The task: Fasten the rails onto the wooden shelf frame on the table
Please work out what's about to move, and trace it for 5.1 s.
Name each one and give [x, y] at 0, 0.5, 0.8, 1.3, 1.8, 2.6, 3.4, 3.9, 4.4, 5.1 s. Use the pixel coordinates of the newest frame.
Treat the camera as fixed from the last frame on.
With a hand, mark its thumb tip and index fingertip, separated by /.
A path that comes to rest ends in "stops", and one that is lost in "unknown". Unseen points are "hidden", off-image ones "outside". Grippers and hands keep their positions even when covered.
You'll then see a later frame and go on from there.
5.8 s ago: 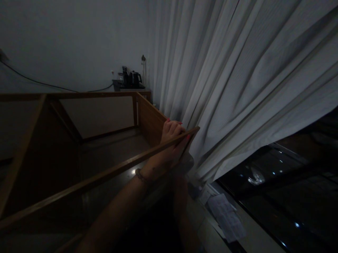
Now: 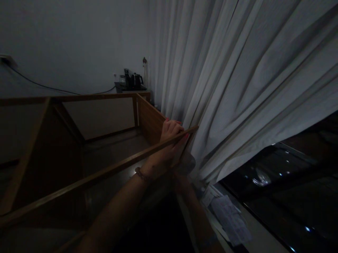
left hand: [186, 135]/[184, 135] [186, 135]/[184, 134] [185, 135]/[184, 133] [187, 135]/[184, 134] [187, 135]/[187, 128] [151, 204]/[154, 211] unknown

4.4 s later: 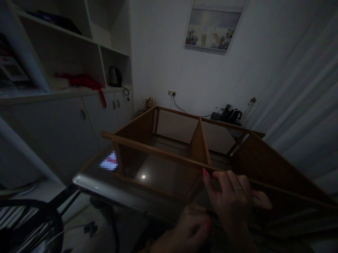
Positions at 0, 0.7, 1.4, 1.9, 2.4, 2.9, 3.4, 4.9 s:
small dark screw: hidden [211, 176] [215, 190] [216, 195] [216, 195] [216, 195] [216, 195] hidden
left hand: [208, 225]/[209, 240] [210, 229]/[207, 242] outside [263, 232]/[259, 228] [254, 230]/[252, 226] [255, 231]/[253, 228] [214, 195]/[213, 189] outside
right hand: [204, 169]/[212, 179] [208, 175]/[213, 185] [222, 194]/[223, 201] outside [262, 236]/[259, 235] [263, 237]/[262, 237] [257, 243]/[251, 238] outside

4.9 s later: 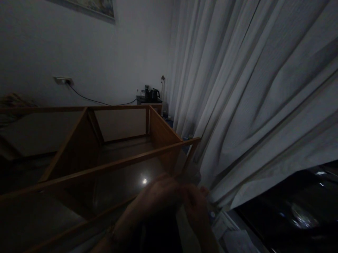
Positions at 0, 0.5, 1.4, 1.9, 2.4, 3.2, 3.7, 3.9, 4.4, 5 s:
left hand: [180, 194]/[177, 197] [179, 185]/[181, 185] [180, 148]/[185, 141] [179, 143]/[182, 145] [179, 141]/[182, 145] stops
right hand: [182, 189]/[179, 192] [185, 181]/[183, 181] [189, 151]/[188, 151] [184, 150]/[184, 149] [183, 146]/[193, 141] [189, 145]/[198, 141] [206, 153]/[200, 149] [204, 153]/[192, 154] [197, 156]/[190, 155] [197, 152]/[191, 149]

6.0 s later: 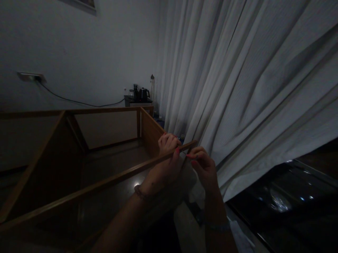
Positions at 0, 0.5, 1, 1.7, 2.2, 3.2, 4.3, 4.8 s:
right hand: [190, 159]/[189, 160] [191, 160]/[190, 161] [193, 159]/[189, 157] [191, 162]/[193, 164] [192, 158]/[182, 166] [192, 165]/[187, 163] [186, 166]/[184, 165] [198, 156]/[193, 146]

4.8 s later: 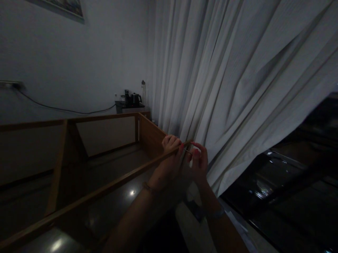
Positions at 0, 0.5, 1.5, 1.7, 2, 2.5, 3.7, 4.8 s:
right hand: [196, 151]/[191, 143] [193, 154]/[190, 151] [191, 154]/[188, 160] [191, 153]/[191, 156] [191, 153]/[195, 163] [190, 151]/[188, 171] [188, 154]/[188, 153] [192, 155]/[189, 151]

